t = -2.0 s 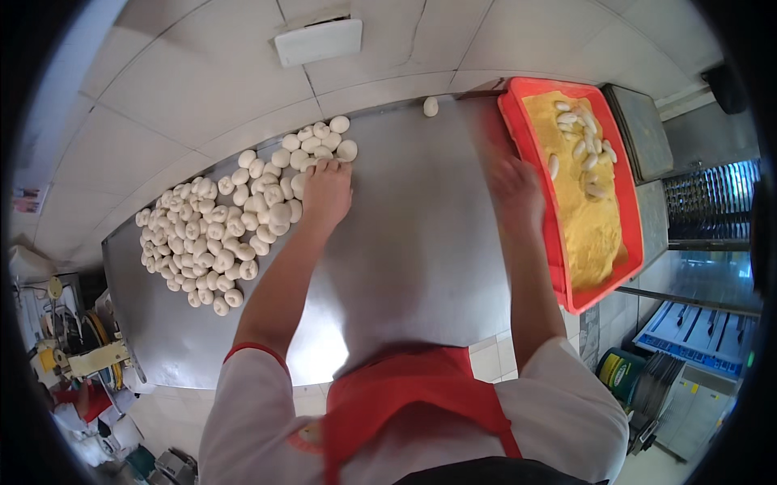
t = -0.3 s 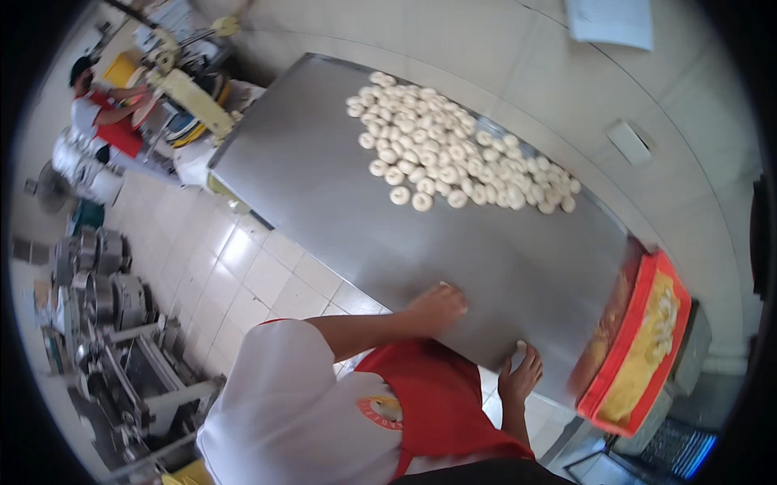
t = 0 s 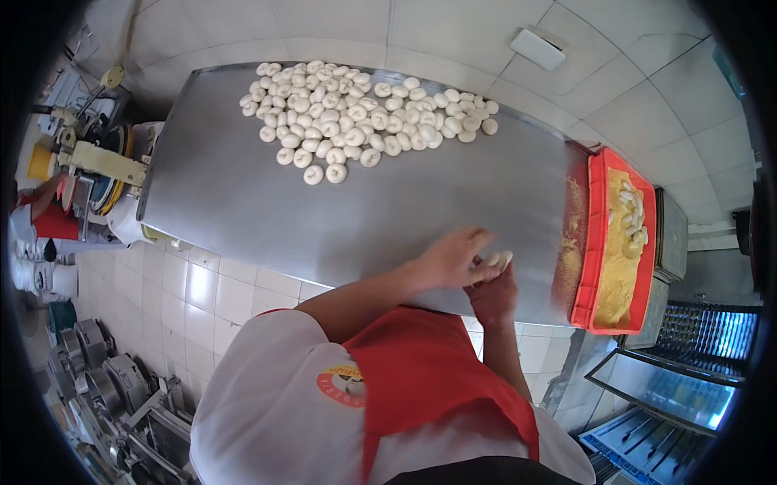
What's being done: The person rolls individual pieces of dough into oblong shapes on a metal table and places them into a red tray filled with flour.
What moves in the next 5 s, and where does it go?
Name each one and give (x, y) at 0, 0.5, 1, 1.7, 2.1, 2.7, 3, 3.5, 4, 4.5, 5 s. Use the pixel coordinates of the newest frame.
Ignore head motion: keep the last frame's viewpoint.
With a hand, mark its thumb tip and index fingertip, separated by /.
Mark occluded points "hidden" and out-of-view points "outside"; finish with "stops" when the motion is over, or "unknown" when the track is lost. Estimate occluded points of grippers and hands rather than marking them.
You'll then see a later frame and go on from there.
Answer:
white dough piece: (336, 173) (337, 158) (350, 187) (370, 229) (430, 265) hidden hidden hidden hidden hidden hidden
white dough piece: hidden (492, 135) (482, 186) (460, 266) (449, 258) hidden hidden hidden hidden hidden hidden
white dough piece: hidden hidden (309, 175) (309, 175) (309, 175) (297, 176) (338, 234) (367, 242) (391, 250) (622, 286) (637, 291)
white dough piece: hidden hidden hidden hidden hidden (422, 130) (472, 254) (462, 270) (453, 285) (624, 285) (639, 281)
white dough piece: hidden hidden hidden hidden hidden hidden hidden hidden hidden (440, 112) (377, 197)
white dough piece: hidden hidden hidden hidden hidden hidden hidden hidden hidden (461, 135) (478, 203)
left hand: (483, 262)/(482, 238) (345, 175)/(337, 157) (351, 266)/(358, 251) (396, 255)/(396, 219) (430, 276)/(433, 251) (295, 172)/(295, 168) (339, 237)/(340, 222) (438, 234)/(448, 196) (390, 264)/(394, 250) (456, 129)/(450, 113) (381, 200)/(376, 191)
right hand: (511, 263)/(489, 251) (479, 133)/(483, 134) (485, 282)/(495, 265) (451, 271)/(474, 252) (446, 264)/(440, 258) (416, 132)/(428, 130) (473, 252)/(482, 248) (484, 208)/(518, 201) (456, 293)/(468, 281) (597, 240)/(590, 225) (477, 210)/(482, 200)

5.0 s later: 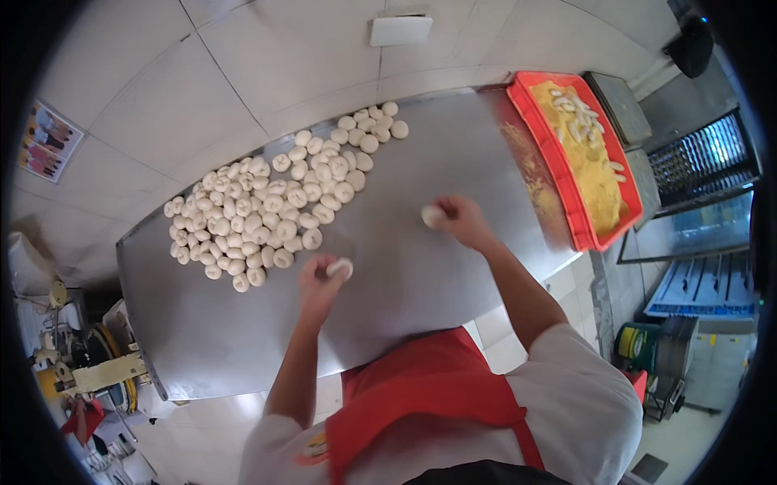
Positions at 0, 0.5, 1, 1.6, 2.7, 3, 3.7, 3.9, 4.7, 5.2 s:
white dough piece: (340, 269) (345, 283) (470, 228) (595, 166) hidden hidden hidden hidden hidden hidden
white dough piece: (432, 216) (451, 243) (468, 267) hidden hidden hidden hidden hidden hidden hidden
white dough piece: hidden hidden hidden (341, 167) (365, 250) (372, 273) (592, 200) stops
white dough piece: hidden hidden hidden hidden hidden (433, 237) (601, 207) stops
left hand: (346, 270)/(336, 264) (402, 281)/(387, 241) (394, 309)/(386, 291) (370, 169)/(357, 151) (403, 270)/(394, 230) (397, 283)/(388, 248) (576, 481)/(578, 479) outside outside unknown
right hand: (435, 220)/(434, 206) (447, 232)/(467, 199) (464, 274)/(469, 248) (584, 180)/(566, 163) (430, 223)/(458, 190) (436, 247)/(455, 220) (596, 249)/(570, 232) (565, 269)/(544, 261) (514, 293)/(512, 288) (512, 292)/(512, 288)

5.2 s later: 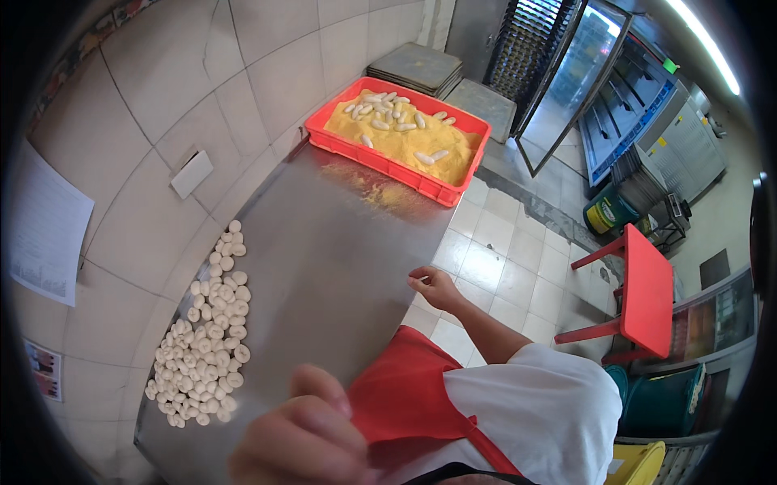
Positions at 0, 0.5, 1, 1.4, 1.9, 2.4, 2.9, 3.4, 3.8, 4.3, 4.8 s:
white dough piece: hidden hidden hidden hidden (216, 282) (231, 324) (277, 349) (325, 369) (343, 310) hidden hidden
white dough piece: hidden hidden hidden hidden (240, 254) (337, 264) (349, 278) (361, 291) (369, 282) hidden hidden
white dough piece: hidden hidden hidden hidden hidden hidden hidden hidden hidden (218, 293) (294, 379)
white dough piece: hidden hidden hidden hidden hidden hidden hidden hidden (236, 279) (236, 279) (320, 287)
left hand: outside outside outside outside (225, 277)/(218, 277) (222, 322)/(217, 319) (327, 351)/(305, 338) (337, 377)/(318, 362) (353, 318)/(342, 311) (237, 303)/(229, 297) (312, 379)/(299, 378)
right hand: (408, 281)/(411, 277) (407, 282)/(409, 277) (415, 294)/(417, 289) (373, 310)/(374, 305) (240, 260)/(245, 252) (336, 272)/(334, 254) (360, 303)/(354, 269) (366, 304)/(356, 288) (370, 280)/(363, 284) (277, 241)/(276, 248) (326, 276)/(331, 269)

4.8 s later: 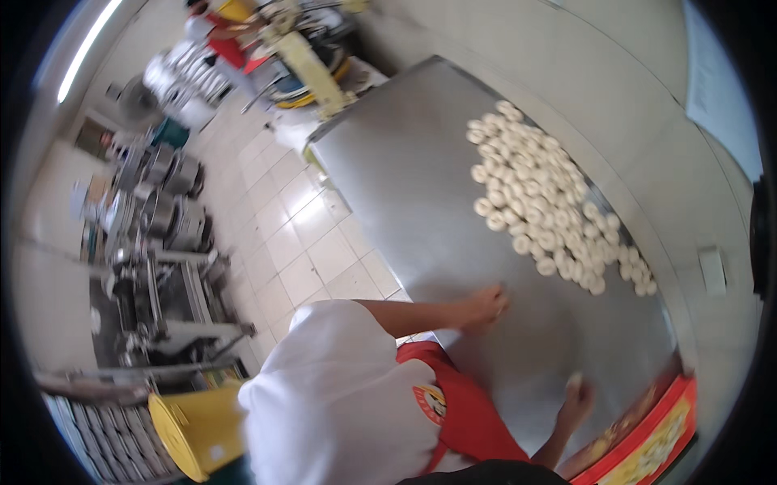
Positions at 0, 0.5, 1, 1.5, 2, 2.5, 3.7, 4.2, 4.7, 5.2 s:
white dough piece: (501, 303) (503, 324) (503, 344) (599, 429) hidden hidden hidden hidden hidden hidden
white dough piece: (574, 382) (560, 399) (546, 415) (604, 429) hidden hidden hidden hidden hidden hidden
white dough piece: hidden hidden hidden hidden (492, 222) (505, 264) (525, 355) hidden hidden hidden
white dough piece: hidden hidden hidden hidden (593, 281) (583, 369) (547, 392) hidden hidden hidden
white dough piece: hidden hidden hidden hidden hidden hidden hidden (522, 228) (480, 291) (521, 339)
white dough piece: hidden hidden hidden hidden hidden hidden hidden hidden (565, 389) (576, 403)
left hand: (494, 323)/(500, 308) (538, 349)/(565, 319) (489, 353)/(505, 340) (537, 294)/(539, 255) (495, 245)/(501, 227) (510, 270)/(511, 264) (516, 362)/(525, 348) (513, 246)/(529, 236) (476, 299)/(482, 292) (532, 349)/(562, 337)
right hand: (576, 381)/(578, 385) (584, 360)/(612, 356) (539, 418)/(563, 411) (588, 394)/(586, 380) (592, 279)/(601, 278) (586, 365)/(594, 361) (543, 394)/(549, 393) (627, 350)/(630, 340) (561, 389)/(574, 386) (580, 365)/(604, 381)

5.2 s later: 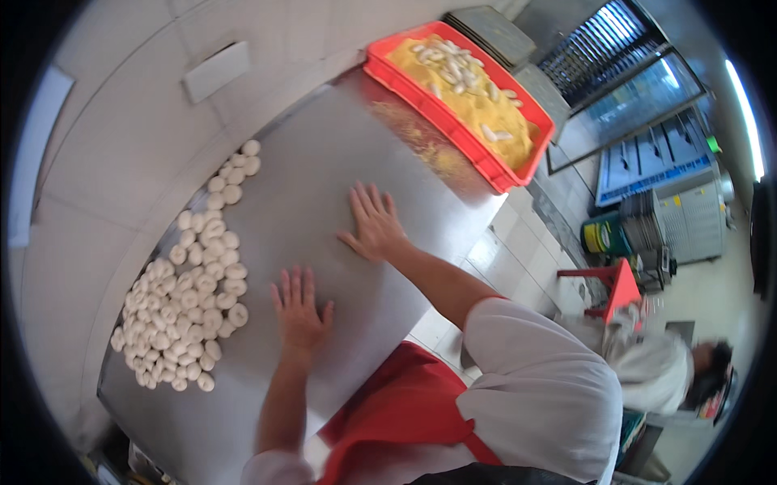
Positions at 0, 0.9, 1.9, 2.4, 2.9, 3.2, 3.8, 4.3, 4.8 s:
white dough piece: (319, 328) (403, 215) hidden hidden hidden hidden hidden hidden hidden
white dough piece: (385, 224) (415, 195) hidden hidden hidden hidden hidden hidden hidden
white dough piece: hidden hidden (243, 332) (303, 361) (293, 326) (288, 306) (406, 207) hidden hidden
white dough piece: hidden hidden (240, 173) (295, 201) (340, 212) (364, 218) (410, 194) hidden hidden
white dough piece: hidden hidden hidden hidden hidden hidden hidden (218, 279) (306, 288)
white dough piece: hidden hidden hidden hidden hidden hidden hidden (250, 171) (416, 268)
left hand: (330, 301)/(309, 269) (287, 228)/(264, 208) (239, 332)/(230, 329) (309, 361)/(291, 353) (338, 295)/(303, 267) (328, 273)/(289, 260) (300, 264)/(279, 249) (226, 273)/(218, 269) (336, 363)/(327, 347)
right hand: (341, 230)/(357, 188) (434, 185)/(402, 188) (226, 190)/(235, 176) (297, 210)/(297, 194) (382, 238)/(381, 202) (362, 219)/(360, 188) (417, 194)/(390, 196) (245, 179)/(258, 169) (424, 275)/(413, 260)

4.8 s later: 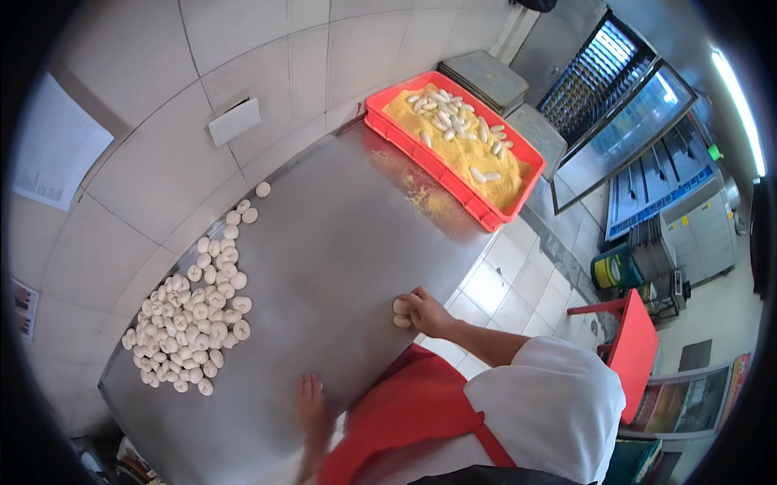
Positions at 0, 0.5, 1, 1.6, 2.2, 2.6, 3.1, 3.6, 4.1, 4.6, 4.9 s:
white dough piece: (300, 317) (375, 330) hidden hidden (337, 362) (469, 205) hidden hidden hidden hidden (478, 158)
white dough piece: (402, 307) (377, 302) hidden hidden (385, 327) (474, 202) hidden hidden hidden hidden hidden
white dough piece: hidden hidden hidden (250, 273) (250, 273) (257, 282) (268, 293) (289, 315) (312, 335) (335, 355) (377, 254)
white dough piece: (262, 189) (262, 189) (262, 189) (262, 189) (262, 189) (262, 189) (258, 194) (400, 289) (389, 295) (377, 301) (377, 242)
left hand: (325, 390)/(317, 376) (377, 340)/(369, 334) (285, 345)/(276, 338) (340, 292)/(319, 261) (343, 363)/(331, 344) (288, 266)/(280, 245) (276, 307)/(267, 293) (319, 392)/(316, 378) (329, 297)/(301, 271) (340, 357)/(333, 348) (344, 258)/(320, 239)
right hand: (409, 313)/(399, 299) (368, 307)/(369, 296) (373, 293)/(370, 286) (334, 275)/(337, 239) (385, 328)/(385, 310) (492, 206)/(468, 194) (263, 200)/(271, 188) (406, 294)/(398, 290) (320, 259)/(325, 217) (382, 301)/(376, 288) (404, 229)/(377, 235)

